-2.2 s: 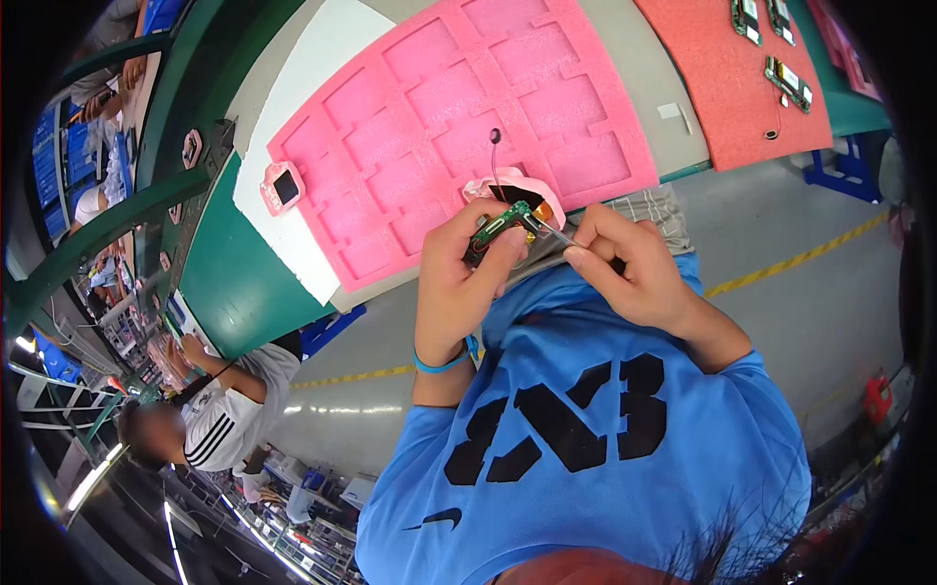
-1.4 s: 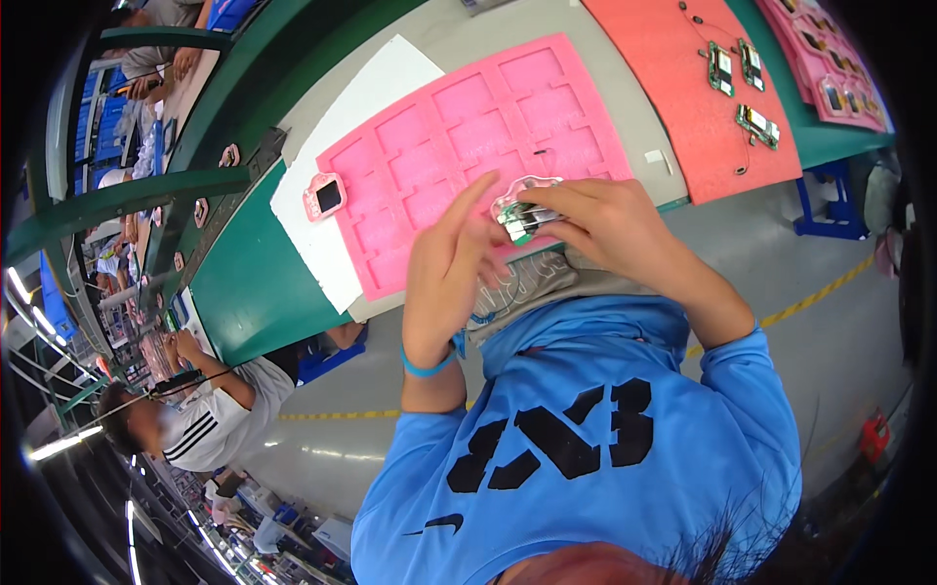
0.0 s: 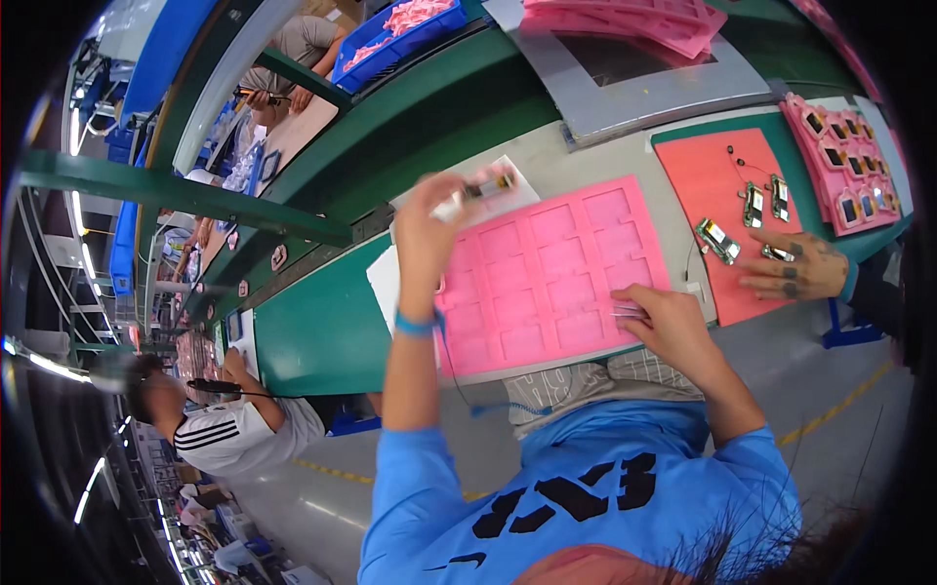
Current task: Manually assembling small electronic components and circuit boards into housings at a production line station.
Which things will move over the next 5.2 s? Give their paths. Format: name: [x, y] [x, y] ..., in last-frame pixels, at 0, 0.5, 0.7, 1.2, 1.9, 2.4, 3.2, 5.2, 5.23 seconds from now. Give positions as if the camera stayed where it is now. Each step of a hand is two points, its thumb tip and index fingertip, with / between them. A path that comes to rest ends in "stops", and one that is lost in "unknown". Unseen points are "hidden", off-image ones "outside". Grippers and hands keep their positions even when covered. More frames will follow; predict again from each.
metal tweezers: [630, 310] [718, 234] [716, 221] [704, 306] [622, 359] [652, 375] [606, 364] stops
pink housing with screen: [486, 186] [335, 205] stops
green circuit board: [488, 186] [335, 203] stops
pink housing with screen: [419, 271] [417, 269] [421, 279] [574, 306] [579, 320] [579, 320] [587, 322] [584, 330] [583, 330]
green circuit board: [717, 241] [712, 235] [704, 235] [690, 335] [571, 389] [582, 308] [574, 302] [575, 338] [575, 338]
left hand: [476, 207]/[461, 184] [420, 272]/[416, 237] [429, 300]/[427, 287] [582, 339]/[586, 327] [587, 393]/[588, 397] [594, 325]/[582, 314] [582, 323]/[579, 304] [572, 355]/[581, 346] [572, 356]/[581, 346]
right hand: [629, 320]/[621, 294] [716, 246]/[721, 224] [709, 241]/[717, 231] [701, 316]/[697, 315] [595, 384]/[591, 380] [642, 346]/[625, 362] [604, 353]/[599, 375] [610, 375]/[607, 371] [610, 375]/[607, 372]

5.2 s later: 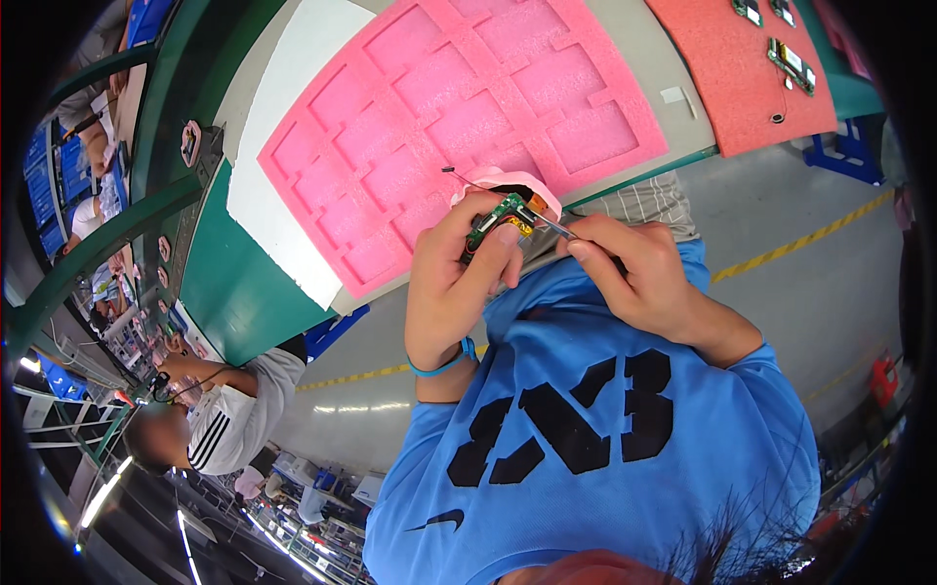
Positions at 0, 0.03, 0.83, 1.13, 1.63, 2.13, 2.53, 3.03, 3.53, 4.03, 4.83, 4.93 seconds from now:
metal tweezers: [565, 233] [565, 233] [607, 201] [534, 169] [525, 156] [635, 84] hidden hidden hidden hidden hidden hidden
pink housing with screen: [512, 195] [512, 195] [534, 165] [505, 174] [491, 169] [236, 27] [240, 37] [231, 39] [178, 123] stops
green circuit board: [499, 222] [499, 223] [517, 192] [497, 189] [477, 178] [229, 30] [238, 38] [230, 39] [178, 123] stops
empty pink foam tray: [454, 129] [454, 129] [454, 129] [454, 129] [454, 129] [439, 117] [435, 100] hidden hidden hidden hidden hidden
pink housing with screen: hidden hidden hidden hidden hidden hidden hidden hidden hidden hidden [572, 110] [550, 113]
left hand: [507, 232]/[517, 211] [507, 233]/[517, 212] [502, 158]/[522, 139] [472, 186]/[468, 136] [516, 190]/[473, 127] [261, 66]/[242, 65] [240, 57]/[228, 55] [232, 58]/[224, 49] [738, 22]/outside unknown
right hand: [574, 247]/[568, 242] [573, 248]/[568, 243] [609, 210]/[583, 161] [549, 176]/[506, 140] [544, 166]/[521, 134] [615, 111]/[621, 60] [677, 102]/[681, 63] unknown

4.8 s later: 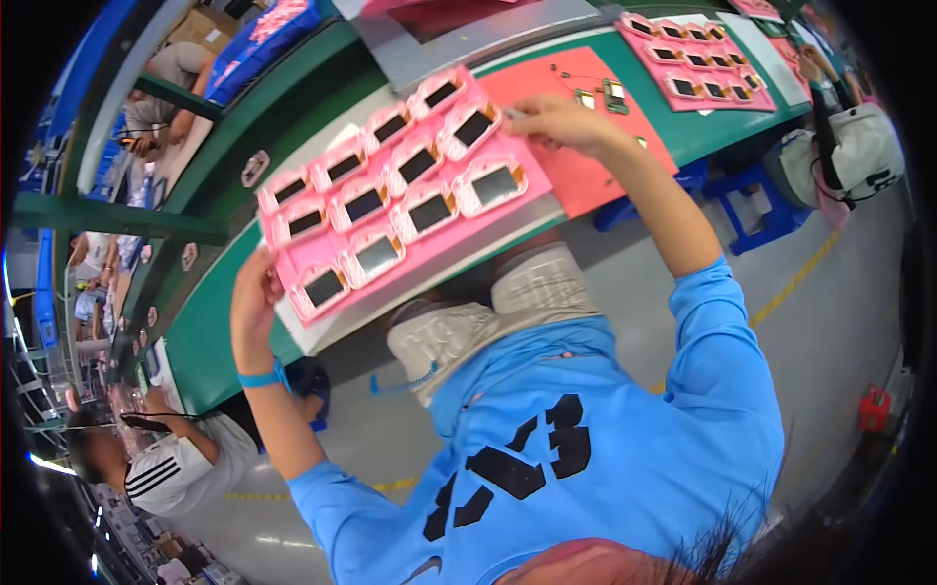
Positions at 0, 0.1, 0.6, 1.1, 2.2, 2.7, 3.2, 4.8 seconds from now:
metal tweezers: hidden hidden [659, 125] [539, 240] [534, 231] [532, 215] [517, 225] [499, 228]
green circuit board: [621, 127] [621, 127] [640, 125] [491, 245] [476, 252] [466, 173] [457, 180] [443, 193]
pink housing with screen: [492, 186] [481, 192] stops
pink housing with screen: [426, 214] [421, 221] [408, 207] stops
left hand: [290, 223]/[297, 232] [293, 233]/[300, 237] [385, 359]/[394, 328] [519, 269]/[530, 257] [496, 268]/[494, 279] [489, 193]/[477, 184] [477, 199]/[467, 185] [475, 208]/[459, 189]
right hand: [509, 127]/[505, 128] [507, 131]/[501, 132] [648, 134]/[655, 133] [520, 255]/[518, 252] [504, 245]/[502, 245] [535, 211]/[522, 227] [513, 219]/[506, 237] [505, 234]/[498, 250]

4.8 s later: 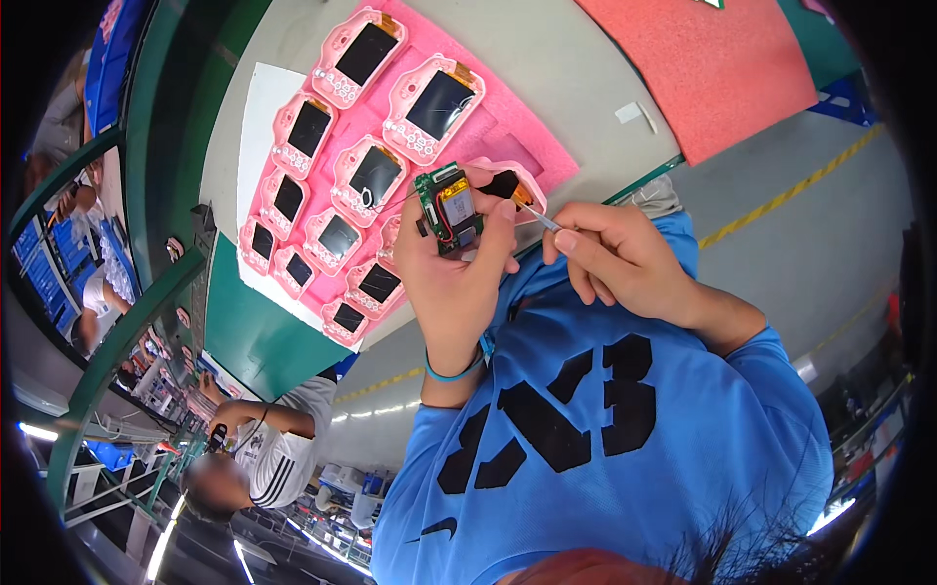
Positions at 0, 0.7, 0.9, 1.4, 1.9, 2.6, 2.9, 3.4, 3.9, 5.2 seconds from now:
metal tweezers: [550, 224] [552, 225] [552, 225] [555, 226] [562, 235] [567, 235] [566, 238] [615, 179] [543, 177] [757, 50]
green circuit board: [449, 209] [456, 210] [457, 211] [458, 211] [483, 250] [484, 254] [481, 256] [510, 211] [507, 218] [211, 87]
pink housing with screen: [507, 189] [510, 191] [510, 191] [510, 192] [497, 209] [497, 210] [494, 214] [531, 184] [508, 197] [211, 87]
green circuit board: hidden [757, 51] [757, 51] [757, 51] [757, 51] [757, 51] [757, 51] [757, 51] [757, 51] [727, 37]
left hand: [508, 206]/[471, 171] [511, 204]/[480, 174] [509, 206]/[479, 176] [499, 208]/[476, 178] [504, 246]/[503, 210] [513, 247]/[516, 225] [513, 243]/[518, 229] [520, 204]/[513, 176] [502, 223]/[463, 159] [216, 105]/[187, 102]
right hand: [561, 238]/[553, 262] [563, 243]/[555, 263] [563, 243]/[552, 261] [564, 239]/[551, 259] [574, 247]/[545, 237] [578, 251]/[554, 232] [581, 250]/[557, 236] [623, 213]/[602, 190] [553, 183]/[524, 153] [768, 64]/[764, 38]

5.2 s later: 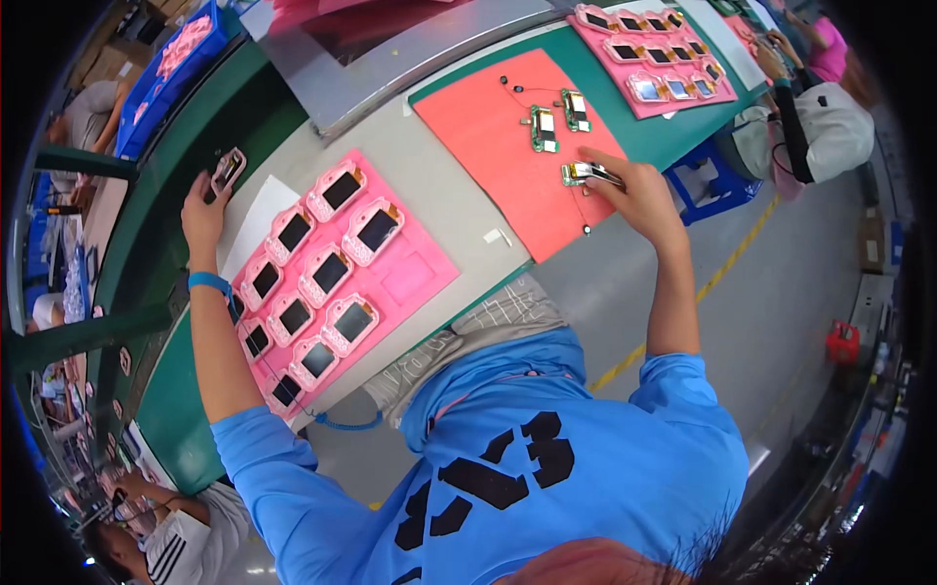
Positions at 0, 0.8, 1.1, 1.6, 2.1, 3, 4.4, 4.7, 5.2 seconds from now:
metal tweezers: [600, 174] [447, 344] [438, 352] [442, 314] [441, 319] [446, 306] [393, 329] [391, 330] [419, 337]
green circuit board: [227, 173] hidden hidden [198, 240] stops
pink housing with screen: [227, 173] hidden hidden [198, 240] stops
green circuit board: [584, 174] [418, 363] [422, 378] [426, 352] [423, 362] [361, 339] [344, 315] [344, 315] [379, 343]
pink housing with screen: [350, 323] [350, 323] [350, 323] [350, 323] [350, 323] [350, 323] [366, 309] [366, 310] [375, 313]
left hand: [226, 189]/[206, 174] [418, 378]/[426, 366] [424, 385]/[431, 388] [427, 354]/[428, 362] [428, 364]/[429, 369] [384, 331]/[372, 325] [360, 306]/[352, 297] [359, 309]/[352, 299] [379, 341]/[383, 329]
right hand: [608, 181]/[606, 163] [433, 360]/[430, 355] [425, 376]/[429, 375] [430, 346]/[434, 341] [423, 354]/[430, 351] [445, 301]/[429, 311] [398, 329]/[396, 349] [399, 335]/[399, 354] [427, 343]/[417, 347]

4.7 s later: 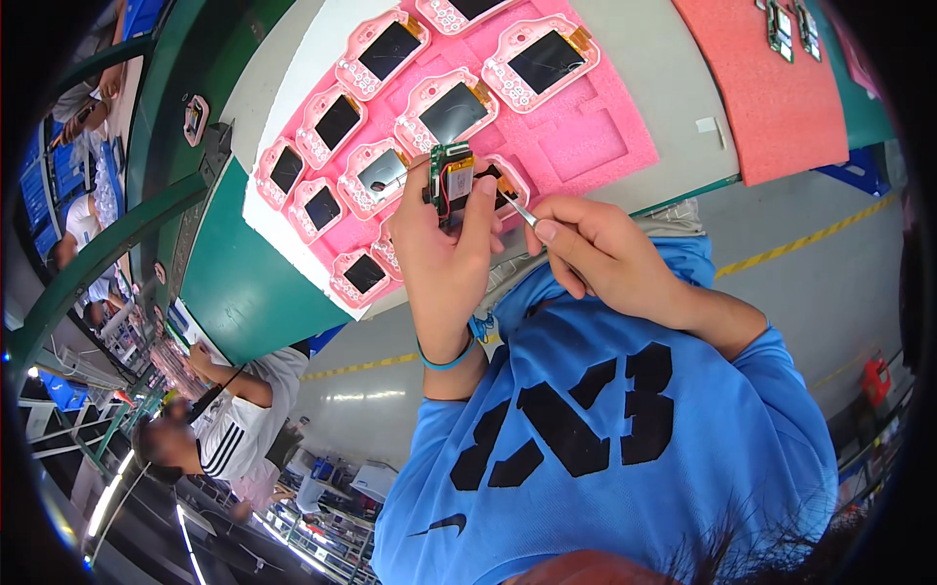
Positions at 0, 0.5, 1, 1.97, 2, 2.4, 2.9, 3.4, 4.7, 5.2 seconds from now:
metal tweezers: [530, 218] [570, 235] [581, 232] [586, 242] [586, 242] [712, 177] [573, 179] [571, 167] [580, 178] [570, 151]
green circuit board: [452, 181] [501, 228] [513, 227] [513, 236] [513, 236] [548, 178] [542, 173] [546, 170] [551, 163] [554, 162]
pink housing with screen: [499, 186] [515, 192] [520, 189] [519, 191] [520, 190] [558, 162] [541, 166] [544, 165] [548, 157] [548, 159]
left hand: [485, 181]/[472, 162] [514, 235]/[518, 213] [528, 232]/[531, 216] [547, 233]/[543, 219] [548, 230]/[543, 216] [573, 208]/[554, 159] [531, 215]/[496, 149] [545, 203]/[505, 144] [548, 195]/[500, 143] [553, 193]/[502, 137]
right hand: [543, 228]/[536, 254] [583, 248]/[565, 249] [595, 246]/[574, 235] [600, 255]/[583, 247] [600, 256]/[584, 248] [694, 196]/[677, 171] [589, 174]/[551, 143] [587, 166]/[553, 138] [600, 163]/[550, 139] [582, 168]/[546, 132]

